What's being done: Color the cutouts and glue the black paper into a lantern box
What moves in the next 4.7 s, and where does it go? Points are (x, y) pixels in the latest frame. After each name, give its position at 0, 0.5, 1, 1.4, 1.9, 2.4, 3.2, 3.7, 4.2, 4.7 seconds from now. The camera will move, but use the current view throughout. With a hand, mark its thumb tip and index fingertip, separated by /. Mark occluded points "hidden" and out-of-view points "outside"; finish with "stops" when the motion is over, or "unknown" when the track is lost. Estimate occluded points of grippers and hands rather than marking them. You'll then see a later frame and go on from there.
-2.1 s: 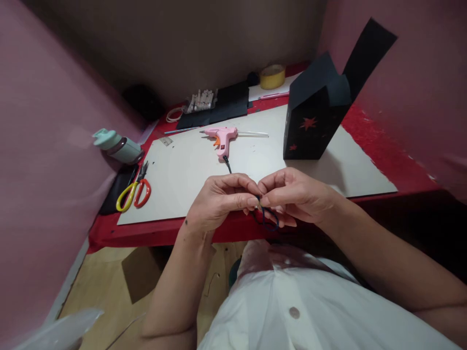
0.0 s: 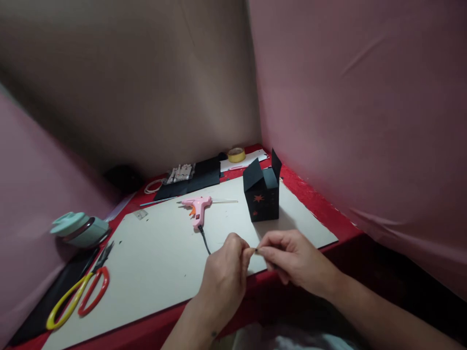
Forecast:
black cord loop: (258, 252) (296, 212) (300, 215) (300, 215) (300, 215) (300, 215) hidden hidden hidden hidden
pink hot glue gun: (198, 206) (198, 206) (198, 206) (200, 204) (178, 196) (182, 188) (200, 172) (219, 168) (219, 169) (214, 173)
black paper lantern box: (262, 194) (262, 194) (262, 194) (262, 194) (262, 194) (262, 194) (254, 193) (257, 192) (259, 191) (258, 186)
left hand: (243, 245)/(245, 258) (204, 232)/(205, 241) (192, 218)/(184, 219) (205, 214)/(195, 210) (188, 209)/(185, 207) (192, 228)/(204, 205) (229, 202)/(233, 180) (242, 188)/(246, 179) (243, 182)/(244, 176) (236, 184)/(241, 175)
right hand: (255, 246)/(262, 259) (297, 212)/(295, 215) (307, 199)/(306, 201) (296, 195)/(294, 186) (273, 193)/(280, 149) (260, 202)/(263, 159) (258, 209)/(262, 162) (256, 213)/(264, 160) (257, 206)/(265, 158) (256, 204)/(267, 159)

